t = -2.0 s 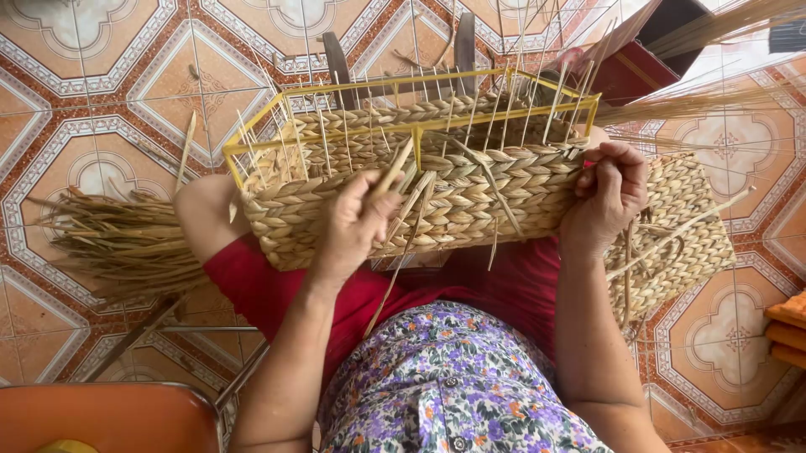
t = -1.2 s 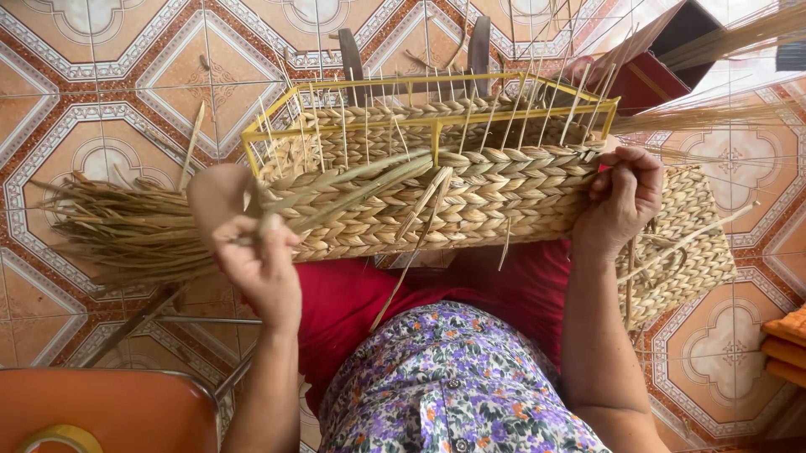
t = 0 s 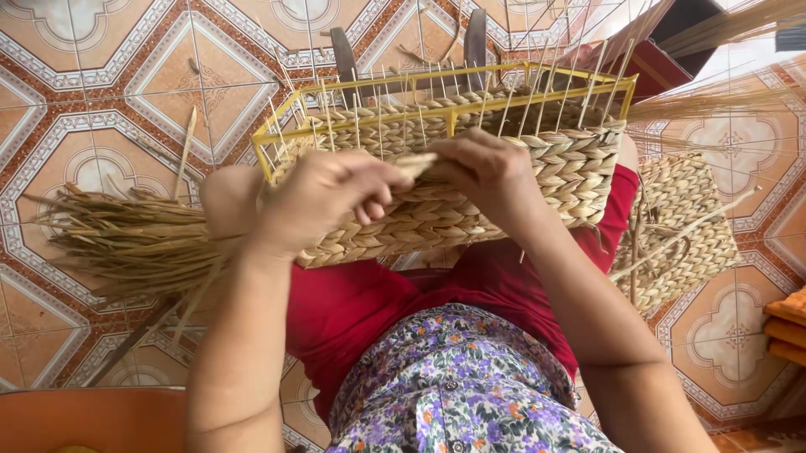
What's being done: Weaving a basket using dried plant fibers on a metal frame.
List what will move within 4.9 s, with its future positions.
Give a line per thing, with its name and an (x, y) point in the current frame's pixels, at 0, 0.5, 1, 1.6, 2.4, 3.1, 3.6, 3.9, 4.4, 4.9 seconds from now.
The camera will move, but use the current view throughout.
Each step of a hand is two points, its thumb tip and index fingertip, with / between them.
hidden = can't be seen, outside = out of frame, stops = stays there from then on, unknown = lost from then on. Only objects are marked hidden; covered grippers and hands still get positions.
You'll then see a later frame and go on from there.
woven basket on yellow metal frame: (443, 166) (444, 164) (451, 162) (443, 166) (442, 158) (476, 160) (455, 163) stops
long dried fiber strand: (686, 230) (686, 230) (686, 230) (686, 230) (687, 243) (792, 267) (729, 292) (538, 230) (441, 260) (80, 353)
left hand: (390, 181)/(397, 185) (434, 152)/(432, 143) (373, 161)/(377, 156) (377, 174)/(380, 162) (360, 181)/(365, 168) (422, 215)/(420, 208) (618, 285)/(636, 286) (541, 196)/(564, 202) (246, 122)/(283, 134) (281, 169)/(281, 165)
right hand: (437, 165)/(433, 145) (453, 139)/(447, 132) (437, 134)/(445, 132) (724, 220)/(711, 219) (623, 276)/(631, 280) (727, 276)/(717, 281) (616, 342)/(595, 329) (542, 299)/(525, 305) (545, 291)/(528, 281) (522, 197)/(515, 178)

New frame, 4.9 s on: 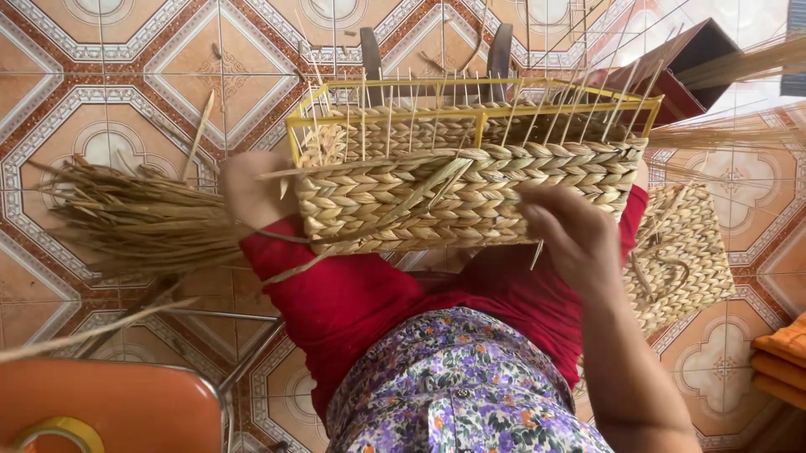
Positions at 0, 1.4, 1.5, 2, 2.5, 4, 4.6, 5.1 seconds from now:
left hand: (306, 161)/(306, 158) (416, 179)/(418, 159) (409, 168)/(410, 160) (434, 202)/(409, 176) (435, 168)/(426, 154) (411, 201)/(388, 181) (401, 168)/(397, 156) (419, 191)/(404, 169)
right hand: (532, 210)/(526, 191) (463, 134)/(470, 132) (482, 126)/(479, 128) (435, 149)/(440, 140) (439, 146)/(431, 148) (429, 135)/(441, 135) (475, 114)/(468, 126) (422, 148)/(427, 138)

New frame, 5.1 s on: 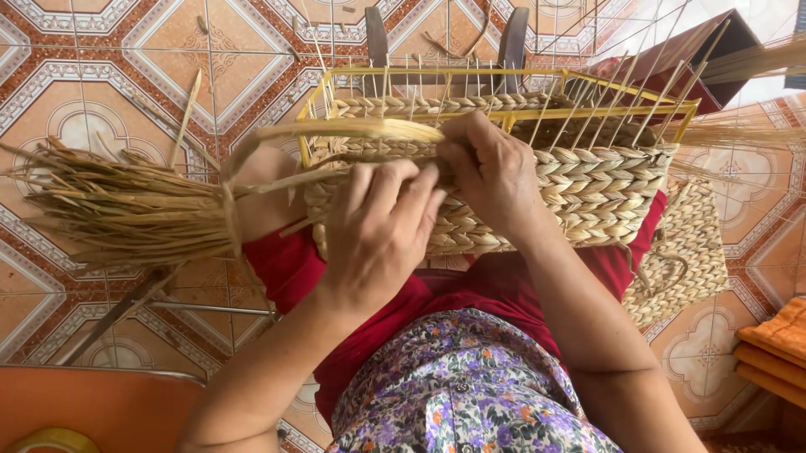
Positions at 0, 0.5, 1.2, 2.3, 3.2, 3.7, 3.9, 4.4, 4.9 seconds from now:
left hand: (444, 192)/(430, 167) (450, 173)/(453, 169) (383, 167)/(380, 157) (411, 177)/(411, 143) (345, 171)/(334, 148) (388, 148)/(386, 143) (402, 180)/(398, 167) (383, 198)/(340, 168) (355, 186)/(328, 166)
right hand: (445, 142)/(452, 133) (447, 138)/(446, 134) (465, 129)/(464, 128) (413, 156)/(409, 149) (385, 164)/(386, 152) (411, 142)/(410, 136) (392, 148)/(383, 137) (383, 141)/(398, 144) (363, 167)/(362, 152)

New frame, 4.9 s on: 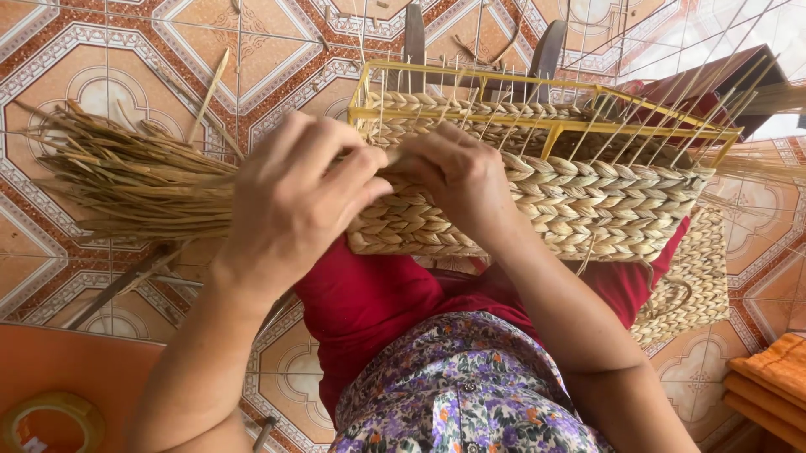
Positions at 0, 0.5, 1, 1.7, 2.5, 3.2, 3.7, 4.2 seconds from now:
left hand: (398, 180)/(376, 157) (406, 136)/(396, 143) (363, 162)/(348, 161) (362, 180)/(371, 148) (368, 148)/(373, 142) (317, 177)/(313, 166) (339, 179)/(326, 163) (353, 187)/(333, 162)
right hand: (401, 162)/(403, 146) (431, 150)/(437, 149) (406, 159)/(402, 142) (425, 128)/(428, 128) (397, 146)/(395, 135) (384, 144)/(386, 141) (361, 184)/(348, 158) (373, 144)/(382, 119)

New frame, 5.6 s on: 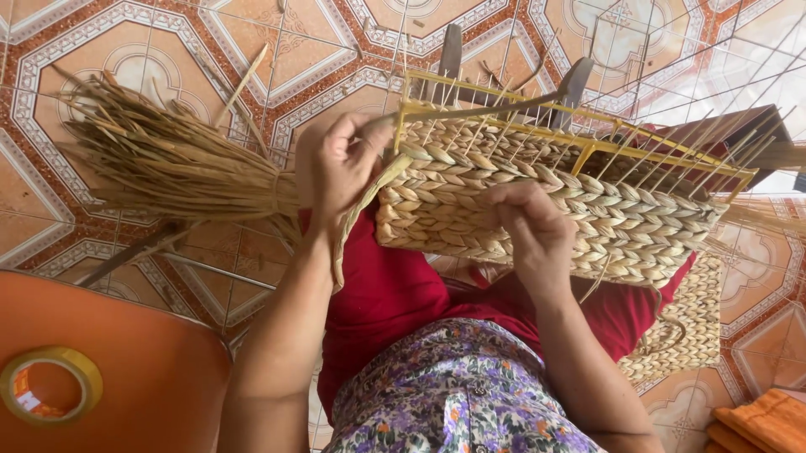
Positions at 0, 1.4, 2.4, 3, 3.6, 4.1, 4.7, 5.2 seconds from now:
woven basket on yellow metal frame: (557, 184) (554, 182) (529, 170) (536, 172) (545, 175) (550, 174) (551, 177) (559, 187)
left hand: (385, 127)/(384, 126) (419, 247)/(405, 209) (449, 220)/(429, 173) (448, 226)/(434, 179) (392, 178)/(384, 166) (399, 162)/(390, 145) (393, 148)/(375, 120) (416, 158)/(394, 134)
right hand: (509, 206)/(498, 200) (474, 243)/(465, 248) (382, 147)/(388, 122) (391, 139)/(401, 122) (402, 149)/(422, 143) (399, 143)/(418, 133) (399, 147)/(415, 140) (440, 96)/(432, 96)

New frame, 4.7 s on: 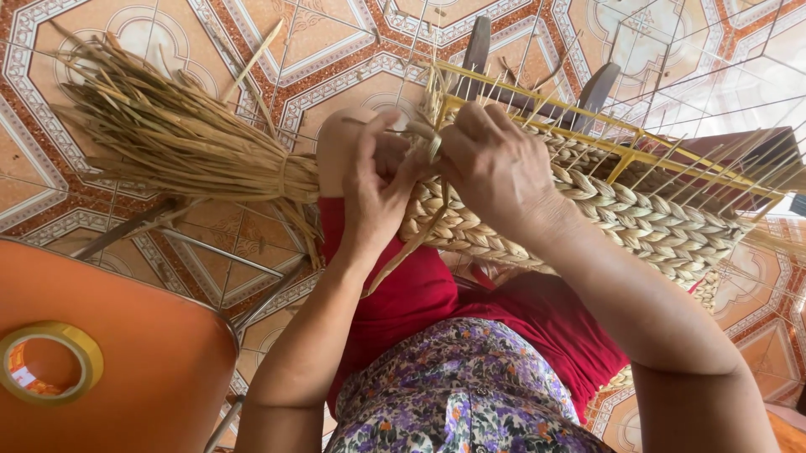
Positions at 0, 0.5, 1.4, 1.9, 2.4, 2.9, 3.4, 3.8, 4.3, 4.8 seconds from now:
woven basket on yellow metal frame: (586, 189) (588, 197) (576, 196) (577, 199) (578, 197) (588, 192) (574, 206) (556, 209) (563, 201) (586, 205)
left hand: (423, 151)/(406, 122) (446, 163)/(425, 137) (433, 162)/(421, 144) (411, 167)/(416, 156) (406, 168)/(414, 152) (442, 132)/(437, 143) (403, 128)/(399, 134) (401, 144)/(397, 154) (406, 141)/(403, 155) (403, 132)/(400, 127)
right hand: (433, 152)/(449, 145) (472, 97)/(462, 96) (437, 145)/(439, 155) (493, 127)/(501, 130) (487, 153)/(502, 165) (500, 130)/(498, 133) outside (621, 357)/(627, 359) (592, 357)/(607, 367) (577, 361)/(570, 362)

